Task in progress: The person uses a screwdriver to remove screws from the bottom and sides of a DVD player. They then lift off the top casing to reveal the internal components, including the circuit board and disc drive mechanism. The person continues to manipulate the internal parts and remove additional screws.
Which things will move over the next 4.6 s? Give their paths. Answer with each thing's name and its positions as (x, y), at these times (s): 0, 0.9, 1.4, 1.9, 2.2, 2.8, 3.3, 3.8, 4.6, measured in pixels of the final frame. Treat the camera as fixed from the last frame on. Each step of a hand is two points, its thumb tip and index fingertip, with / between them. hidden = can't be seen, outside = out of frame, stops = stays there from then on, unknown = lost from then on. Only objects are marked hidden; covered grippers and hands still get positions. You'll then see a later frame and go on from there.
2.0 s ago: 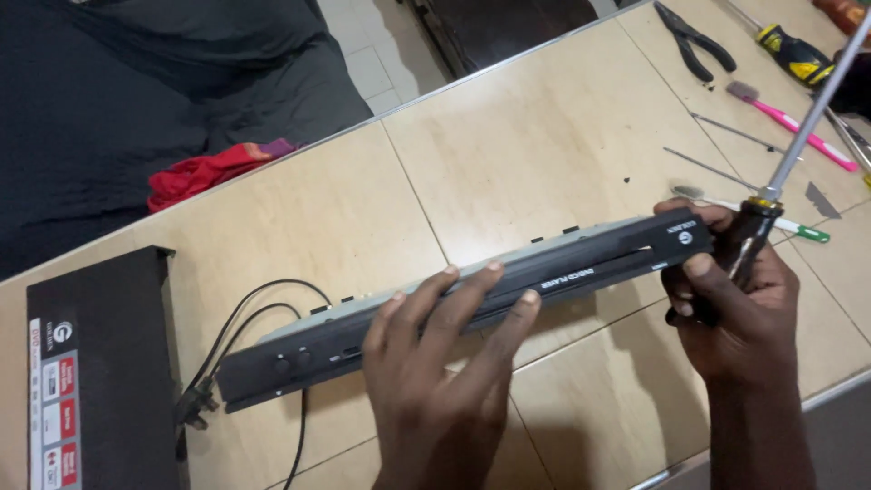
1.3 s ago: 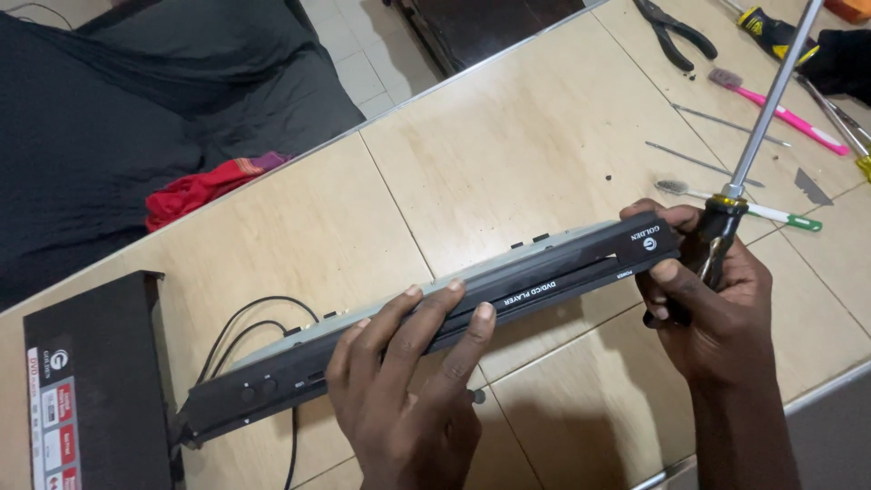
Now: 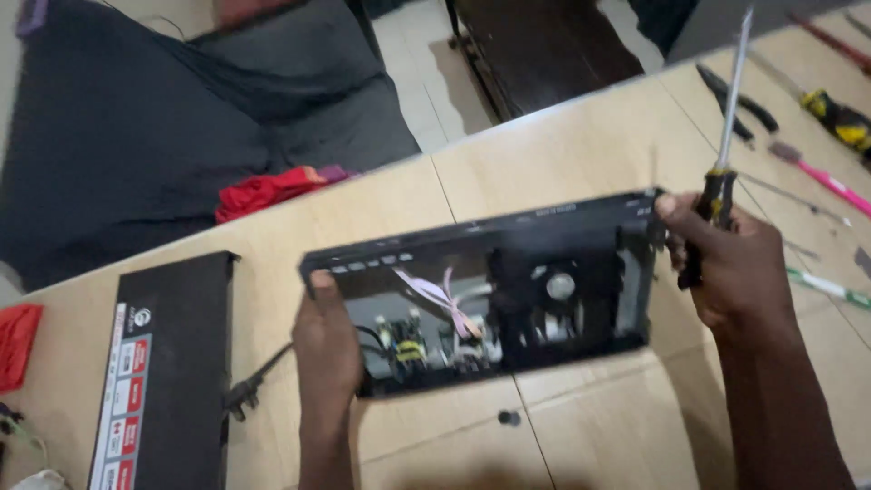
open black DVD player: (487, 297) (523, 284) (525, 278) (516, 278) (508, 280) (502, 284) (497, 291) stops
long screwdriver with black and yellow handle: (721, 161) (644, 168) (646, 163) (643, 170) (639, 169) (659, 155) (625, 315) (644, 353) (631, 351)
left hand: (317, 273)/(342, 271) (347, 302)/(370, 305) (356, 324)/(346, 310) (387, 372)/(387, 369) (389, 381)/(387, 368) (390, 379)/(362, 344) (589, 411)/(570, 370) (623, 474)/(600, 439) (551, 435)/(547, 448)
right hand: (662, 204)/(672, 209) (613, 177)/(624, 197) (609, 167)/(627, 181) (598, 179)/(628, 194) (587, 178)/(617, 192) (628, 190)/(635, 188) (592, 372)/(577, 360) (605, 383)/(593, 390) (589, 376)/(584, 379)

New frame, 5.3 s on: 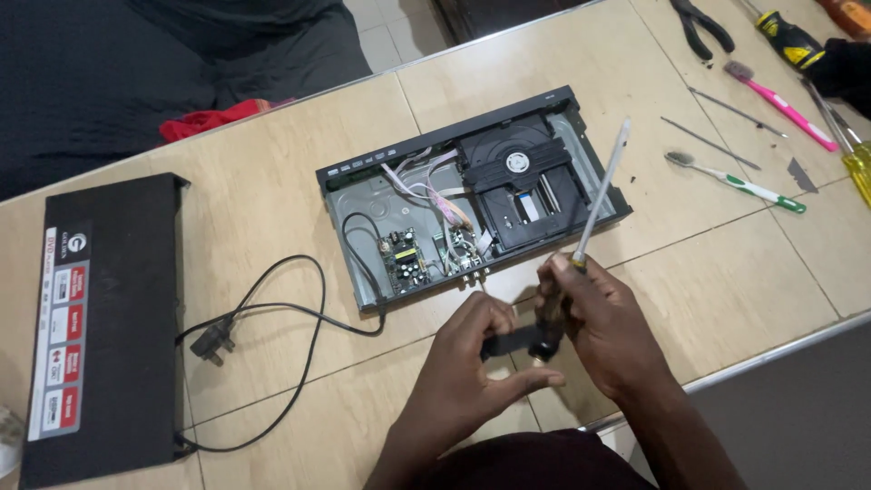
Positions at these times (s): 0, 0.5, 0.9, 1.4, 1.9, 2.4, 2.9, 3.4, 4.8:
long screwdriver with black and yellow handle: (582, 248) (638, 258) (655, 261) (600, 252) (633, 270) (610, 267) (611, 259) (553, 247) (606, 237)
strip of black tape: (509, 342) (506, 330) (516, 342) (520, 364) (517, 354) (511, 368) (524, 355) (498, 349) (516, 309)
left hand: (564, 379)/(502, 343) (558, 374)/(506, 339) (568, 393)/(537, 340) (543, 352)/(516, 363) (582, 417)/(549, 358) (569, 379)/(485, 383) (569, 367)/(536, 340) (533, 339)/(517, 351) (536, 313)/(520, 323)
right hand: (558, 262)/(539, 276) (559, 293)/(581, 298) (677, 261)/(643, 313) (603, 195)/(578, 258) (684, 301)/(653, 333) (619, 196)/(609, 282) (596, 216)/(578, 284) (552, 207)/(553, 265) (592, 199)/(587, 252)

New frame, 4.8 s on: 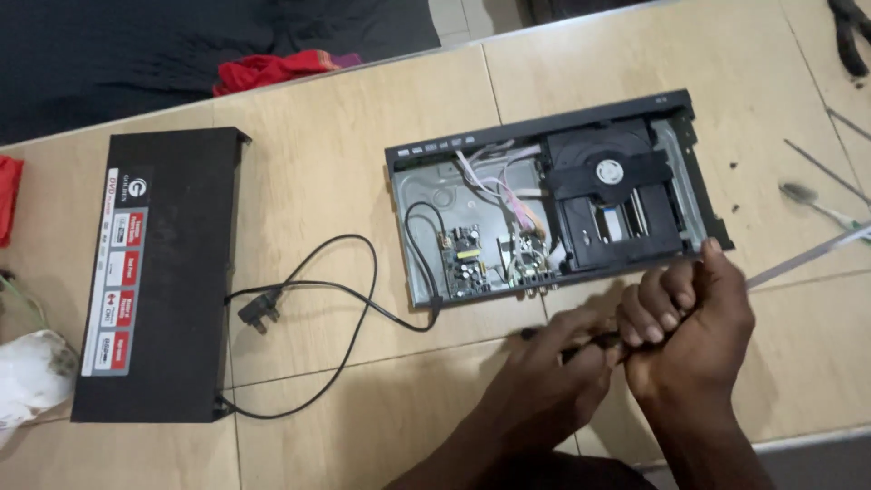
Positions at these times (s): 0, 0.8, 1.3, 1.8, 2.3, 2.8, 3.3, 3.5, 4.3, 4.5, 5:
long screwdriver with black and yellow handle: (714, 294) (714, 333) (776, 345) (830, 293) (531, 310) (400, 234) (385, 242) stops
black power cord with plug: (324, 302) (324, 302) (324, 302) (324, 302) (314, 313) (314, 328) (317, 348) (316, 348) (307, 348) (305, 351) (304, 371)
left hand: (609, 359)/(587, 366) (648, 396)/(651, 379) (565, 359)/(566, 342) (410, 331)/(426, 302) (426, 323)/(422, 311) (440, 354)/(402, 333) (439, 338)/(439, 355) (444, 342)/(441, 354) (441, 338)/(430, 329) (439, 337)/(427, 329) (438, 335)/(430, 335)
right hand: (706, 245)/(688, 307) (656, 378)/(693, 295) (702, 334)/(669, 339) (751, 286)/(751, 286) (503, 330)/(526, 313) (432, 307)/(452, 290) (435, 308)/(450, 290) (434, 300)/(452, 288) (437, 309)/(455, 293) (437, 304)/(455, 292) (433, 299)/(449, 285)

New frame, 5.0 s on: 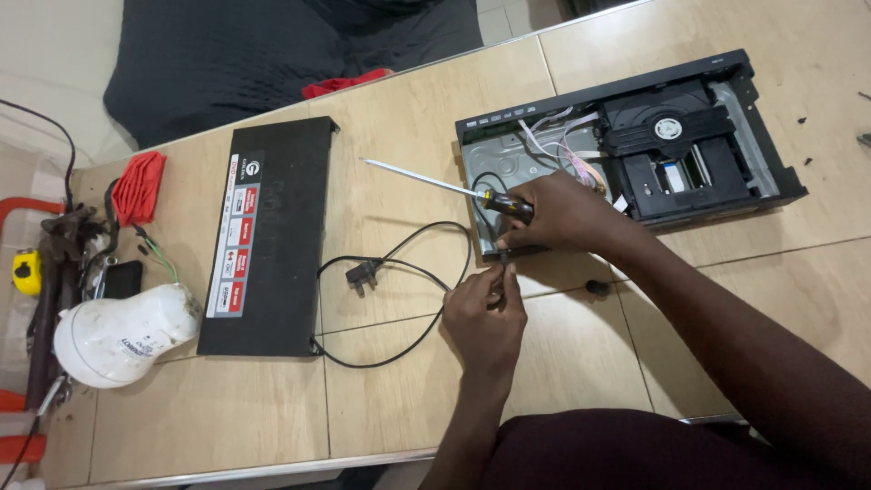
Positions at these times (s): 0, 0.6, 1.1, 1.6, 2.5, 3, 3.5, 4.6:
open black DVD player: (626, 154) (626, 156) (622, 160) (634, 161) (637, 159) (637, 160) (646, 146) (650, 141)
long screwdriver with black and yellow handle: (463, 192) (464, 189) (490, 205) (490, 160) (489, 158) (488, 169) (477, 119) (476, 103)
left hand: (510, 269)/(503, 270) (464, 266)/(463, 261) (470, 270)/(477, 251) (487, 270)/(479, 245) (504, 259)/(482, 253) (490, 268)/(481, 253) (493, 240)/(475, 202) (493, 231)/(475, 197)
right hand: (504, 240)/(518, 230) (502, 237)/(517, 227) (536, 256)/(543, 243) (532, 238)/(549, 222) (535, 236)/(548, 219) (534, 246)/(548, 226) (531, 208)/(549, 191) (533, 199)/(557, 175)

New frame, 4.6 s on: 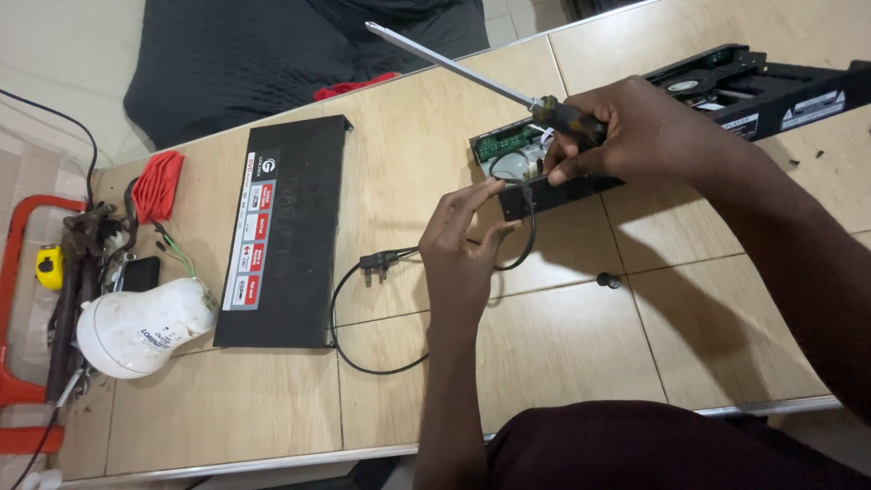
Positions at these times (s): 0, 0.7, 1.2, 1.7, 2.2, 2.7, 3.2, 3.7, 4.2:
open black DVD player: (674, 125) (629, 149) (644, 148) (639, 151) (635, 155) (619, 161) (620, 155) (621, 156) (641, 157)
long screwdriver with black and yellow handle: (501, 90) (529, 192) (521, 216) outside outside outside outside outside outside
left hand: (516, 216)/(500, 181) (504, 254)/(507, 232) (509, 252)/(508, 226) (522, 241)/(517, 235) (581, 237)/(575, 222) (565, 247)/(552, 239) (559, 240)/(543, 230) (530, 237)/(510, 220) (538, 251)/(529, 244)
right hand: (556, 185)/(581, 160) (567, 236)/(566, 229) (563, 244)/(562, 231) (776, 231)/(797, 252) (848, 252)/(866, 267) (841, 204)/outside outside (860, 200)/outside (838, 186)/outside

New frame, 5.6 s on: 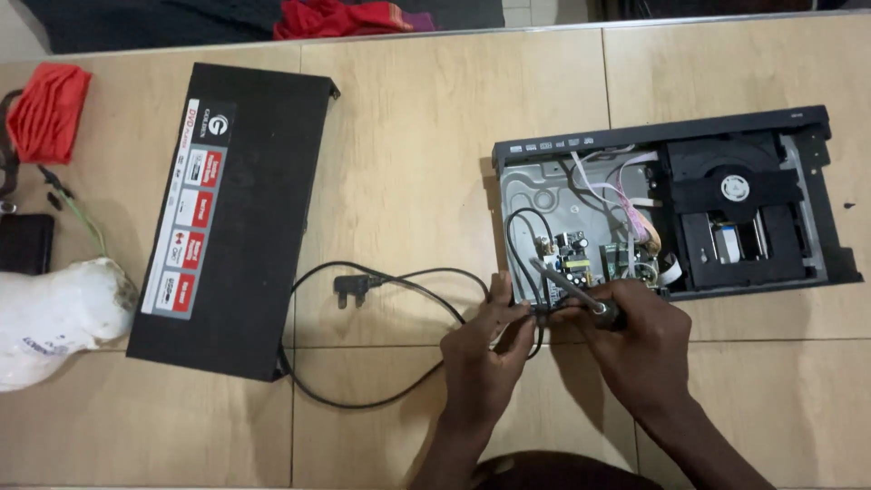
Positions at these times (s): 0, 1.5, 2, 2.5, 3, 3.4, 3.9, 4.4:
open black DVD player: (670, 211) (687, 198) (687, 198) (687, 198) (684, 195) (694, 195) (704, 202) (710, 204)
long screwdriver with black and yellow handle: (582, 297) (754, 367) outside outside outside outside outside outside
left hand: (530, 323)/(523, 302) (628, 346)/(626, 333) (676, 347)/(685, 336) (817, 296)/(840, 271) (830, 278)/(823, 275) (849, 271)/(856, 266) outside/(870, 289) outside
right hand: (562, 310)/(584, 302) (729, 330)/(770, 364) outside outside outside outside outside outside

